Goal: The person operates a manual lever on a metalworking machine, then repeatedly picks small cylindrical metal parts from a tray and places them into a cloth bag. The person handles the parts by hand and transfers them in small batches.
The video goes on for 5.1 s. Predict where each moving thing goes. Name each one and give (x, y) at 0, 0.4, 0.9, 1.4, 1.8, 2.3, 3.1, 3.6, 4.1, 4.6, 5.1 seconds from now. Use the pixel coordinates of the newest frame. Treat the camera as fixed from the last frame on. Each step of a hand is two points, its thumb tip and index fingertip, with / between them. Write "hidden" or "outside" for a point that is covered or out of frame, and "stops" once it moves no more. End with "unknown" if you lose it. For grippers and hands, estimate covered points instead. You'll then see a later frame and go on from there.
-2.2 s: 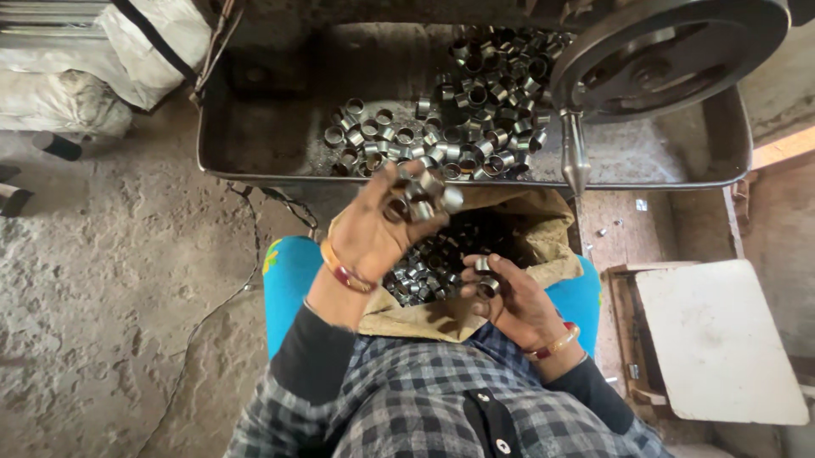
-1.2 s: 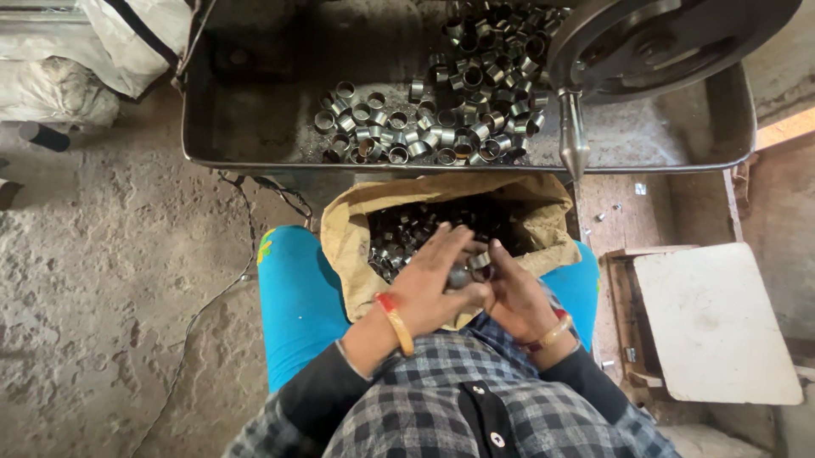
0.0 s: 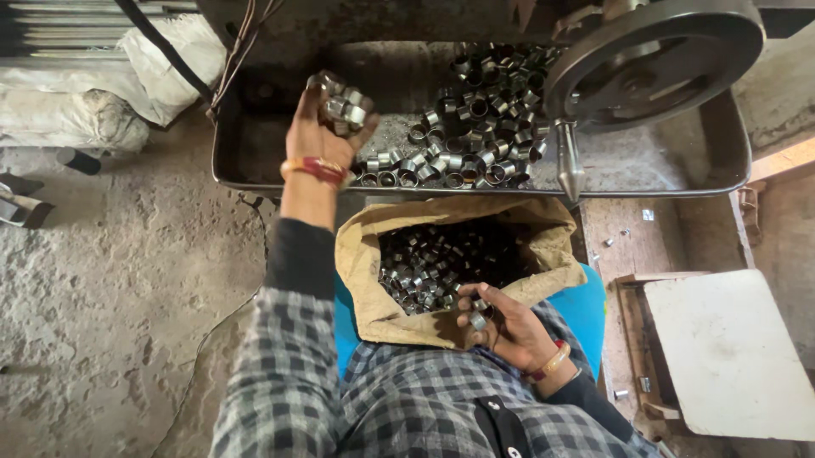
few small metal rings: (479, 313) (481, 312) (500, 304) (496, 306) (499, 305) (485, 277) (537, 265) (530, 274) (529, 274) (520, 273) (515, 276)
handful of metal rings: (343, 106) (420, 177) (450, 259) (452, 270) (448, 265) (445, 282) hidden hidden hidden hidden hidden
handful of metal rings: hidden hidden hidden hidden hidden hidden hidden (374, 152) (354, 155) (412, 141) (417, 143)
left hand: (314, 81)/(333, 83) (379, 164)/(408, 144) (407, 235)/(445, 223) (443, 258)/(448, 239) (456, 269)/(458, 243) (434, 256)/(463, 258) (412, 178)/(399, 156) (382, 179)/(379, 135) (367, 140)/(355, 121) (408, 168)/(416, 114) (408, 166)/(414, 130)
right hand: (487, 286)/(464, 292) (491, 284)/(466, 286) (513, 276)/(487, 273) (509, 279)/(486, 278) (513, 279)/(489, 282) (492, 296)/(476, 254) (534, 269)/(530, 242) (527, 278)/(521, 253) (528, 275)/(521, 254) (518, 276)/(509, 257) (516, 280)/(506, 260)

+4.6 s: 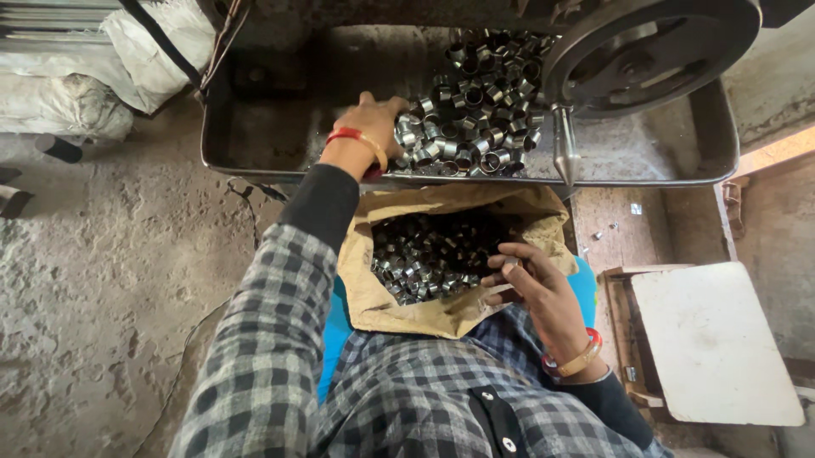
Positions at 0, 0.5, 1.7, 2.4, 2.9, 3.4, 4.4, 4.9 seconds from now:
few small metal rings: (512, 263) (506, 266) hidden (456, 287) (471, 286) (486, 285) (497, 219) (475, 222)
handful of metal rings: (402, 131) (408, 133) (428, 246) hidden hidden hidden hidden hidden
handful of metal rings: hidden hidden hidden hidden hidden hidden (416, 230) (426, 250)
left hand: (399, 158)/(406, 104) (399, 157)/(405, 120) (419, 253)/(432, 231) (449, 289)/(454, 249) (468, 305)/(482, 265) (425, 161)/(436, 141) (400, 214)/(427, 206) (405, 233)/(435, 231)
right hand: (509, 266)/(500, 248) (508, 270)/(498, 251) (504, 272)/(488, 262) (469, 271)/(442, 276) (470, 279)/(459, 271) (493, 270)/(475, 259) (511, 228)/(490, 200) (477, 221)/(463, 209)

